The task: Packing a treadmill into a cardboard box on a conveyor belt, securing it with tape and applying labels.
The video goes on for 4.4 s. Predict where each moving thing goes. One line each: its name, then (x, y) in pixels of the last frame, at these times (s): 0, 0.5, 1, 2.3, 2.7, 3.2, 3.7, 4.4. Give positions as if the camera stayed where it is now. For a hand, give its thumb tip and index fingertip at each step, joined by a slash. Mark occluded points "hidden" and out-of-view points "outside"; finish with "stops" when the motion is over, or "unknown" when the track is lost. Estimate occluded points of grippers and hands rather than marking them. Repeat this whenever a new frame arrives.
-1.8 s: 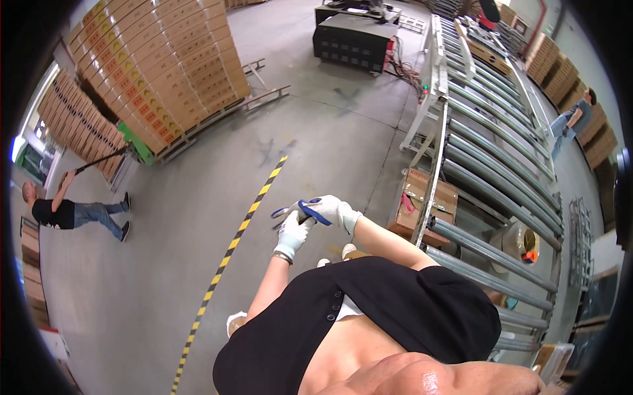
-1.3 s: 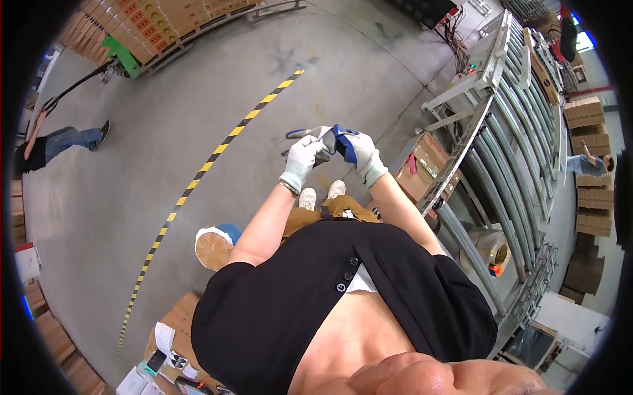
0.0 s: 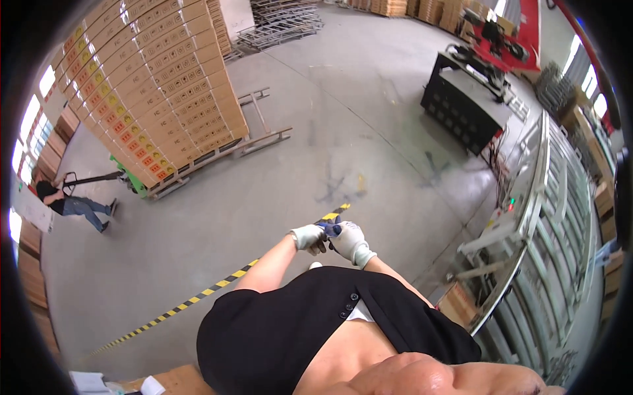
pair of blue and grey work gloves: (328, 231) (306, 140) (289, 80) (336, 38) (319, 28) (329, 21) (323, 14) hidden
left hand: (328, 236)/(328, 239) (302, 146)/(304, 144) (287, 82)/(289, 81) (330, 35)/(337, 34) (316, 28)/(316, 30) (332, 26)/(335, 24) (324, 13)/(325, 15) (309, 15)/(312, 19)
right hand: (330, 234)/(332, 233) (299, 139)/(300, 147) (305, 103)/(305, 107) (335, 44)/(337, 46) (323, 32)/(325, 34) (325, 18)/(326, 20) (322, 12)/(324, 13) (358, 24)/(356, 27)

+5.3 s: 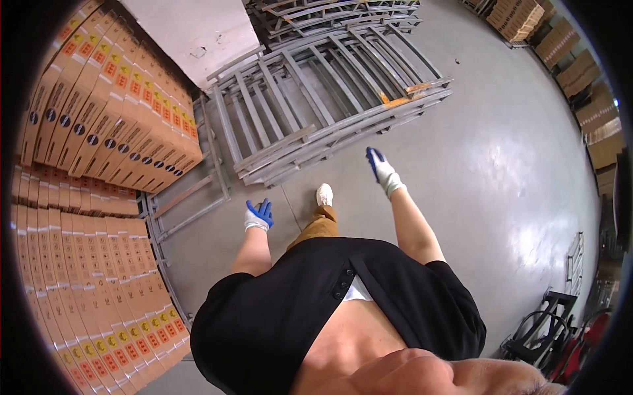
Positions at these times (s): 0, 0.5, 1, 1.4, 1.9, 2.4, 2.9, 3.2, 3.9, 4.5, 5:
grey metal pallet frame: (321, 87) (321, 87) (321, 87) (331, 85) (340, 78) (359, 102) (393, 150) (420, 195) (408, 286) (407, 312) (411, 366)
left hand: (246, 202)/(260, 200) (258, 139)/(268, 146) (285, 138)/(289, 159) (287, 148)/(294, 154) (273, 143)/(281, 141) (234, 154)/(244, 155) (242, 152)/(250, 156) (265, 170)/(273, 177) (357, 183)/(357, 193) (451, 207)/(441, 211) (409, 376)/(423, 382)
right hand: (370, 153)/(371, 151) (422, 165)/(419, 182) (418, 106)/(411, 119) (417, 96)/(410, 96) (419, 86)/(418, 88) (448, 141)/(448, 140) (484, 199)/(483, 199) (488, 273)/(488, 271) (427, 366)/(426, 365) (412, 380)/(410, 380) (426, 382)/(426, 383)

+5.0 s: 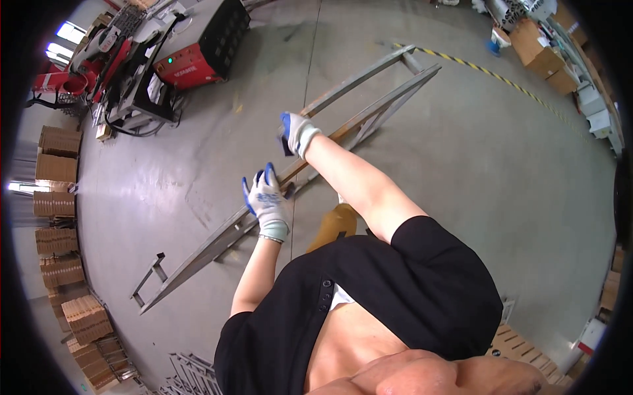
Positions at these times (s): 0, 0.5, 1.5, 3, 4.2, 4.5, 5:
grey metal pallet frame: (292, 183) (322, 173) (320, 185) (334, 137) (321, 145) (321, 146) (335, 131)
left hand: (290, 193)/(271, 171) (298, 177)/(295, 167) (281, 172)/(268, 172) (457, 66)/(454, 74) (410, 51)/(409, 60) (396, 68)/(395, 75) (399, 67)/(399, 68)
right hand: (285, 128)/(284, 128) (432, 88)/(437, 80) (419, 103)/(404, 101) outside/(358, 9) (319, 22)/(321, 32) (363, 21)/(367, 29) (371, 15)/(375, 23)

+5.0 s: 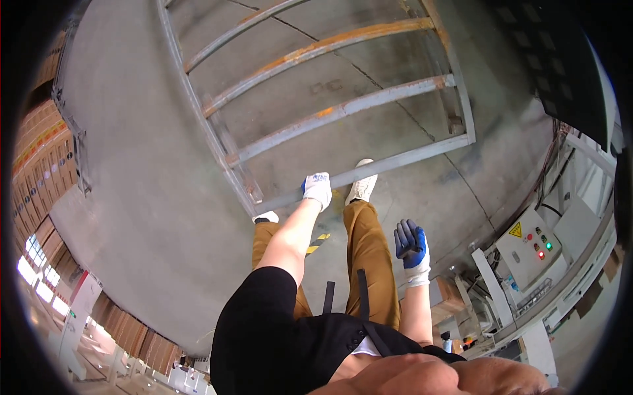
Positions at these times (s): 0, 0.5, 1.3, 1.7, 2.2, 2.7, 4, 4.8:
grey metal pallet frame: (316, 41) (316, 61) (271, 6) stops
left hand: (325, 184)/(326, 184) (331, 195)/(331, 191) (211, 221)/(198, 207) (180, 288)/(182, 288) (149, 270)/(157, 271) (46, 159)/(52, 152) (65, 71)/(70, 70) (72, 68)/(79, 69)
right hand: (423, 229)/(409, 220) (419, 218)/(405, 210) (365, 239)/(354, 228) (270, 236)/(264, 214) (297, 229)/(291, 233) (227, 123)/(226, 131) (132, 170)/(129, 171) (115, 180)/(120, 182)

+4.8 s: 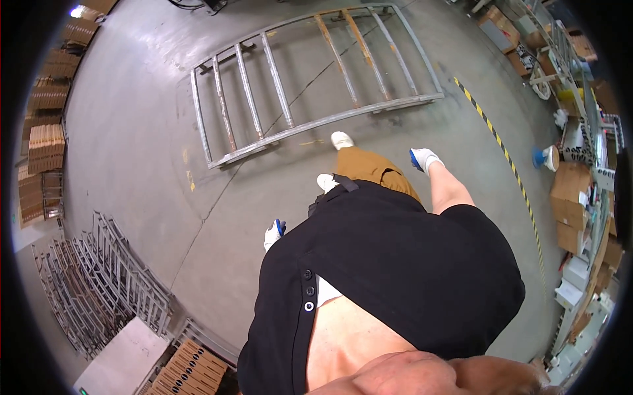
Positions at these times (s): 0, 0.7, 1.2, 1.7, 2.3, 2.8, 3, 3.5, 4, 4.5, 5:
pair of blue and grey work gloves: hidden hidden (483, 136) (506, 117) (519, 94) (544, 103) (544, 99) (558, 107) (557, 98) (561, 92) (549, 62)
left hand: (275, 220)/(280, 221) (335, 153)/(331, 160) (500, 125)/(496, 126) (516, 93)/(513, 92) (531, 75)/(528, 75) (556, 84)/(554, 83) (556, 83)/(553, 82) (572, 105)/(572, 111) (574, 102)/(576, 107) (571, 82)/(569, 84) (561, 71)/(559, 68)
right hand: (407, 148)/(408, 156) (455, 161)/(445, 163) (512, 140)/(507, 129) (534, 113)/(527, 99) (547, 87)/(536, 74) (563, 95)/(557, 85) (561, 109)/(556, 101) (567, 115)/(565, 112) (565, 107)/(564, 107) (568, 101)/(567, 100) (557, 67)/(554, 65)

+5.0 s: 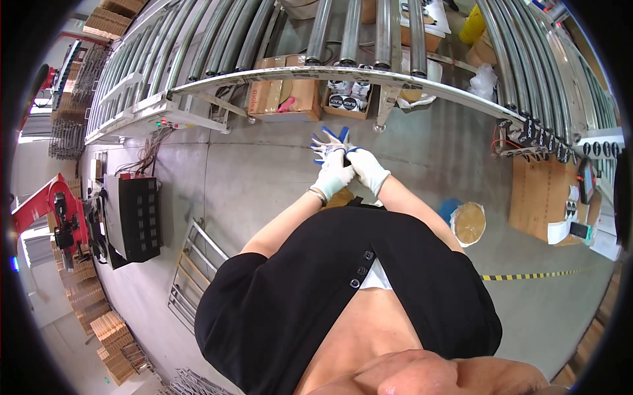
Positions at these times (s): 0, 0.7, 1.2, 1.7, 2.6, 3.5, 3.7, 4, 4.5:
pair of blue and grey work gloves: (333, 144) (290, 115) (292, 89) (292, 89) (292, 89) hidden hidden hidden hidden
left hand: (353, 163)/(348, 152) (293, 111)/(289, 110) (269, 124)/(268, 125) (326, 132)/(325, 136) (393, 115)/(389, 114) (529, 105)/(528, 105) (546, 141)/(548, 142) (543, 130)/(544, 131) (575, 155)/(576, 154)
right hand: (344, 153)/(338, 153) (387, 152)/(385, 155) (404, 202)/(400, 206) (403, 201)/(398, 205) (412, 251)/(409, 251) (451, 258)/(447, 258) (471, 250)/(465, 252) (518, 233)/(512, 246) (563, 221)/(561, 240)

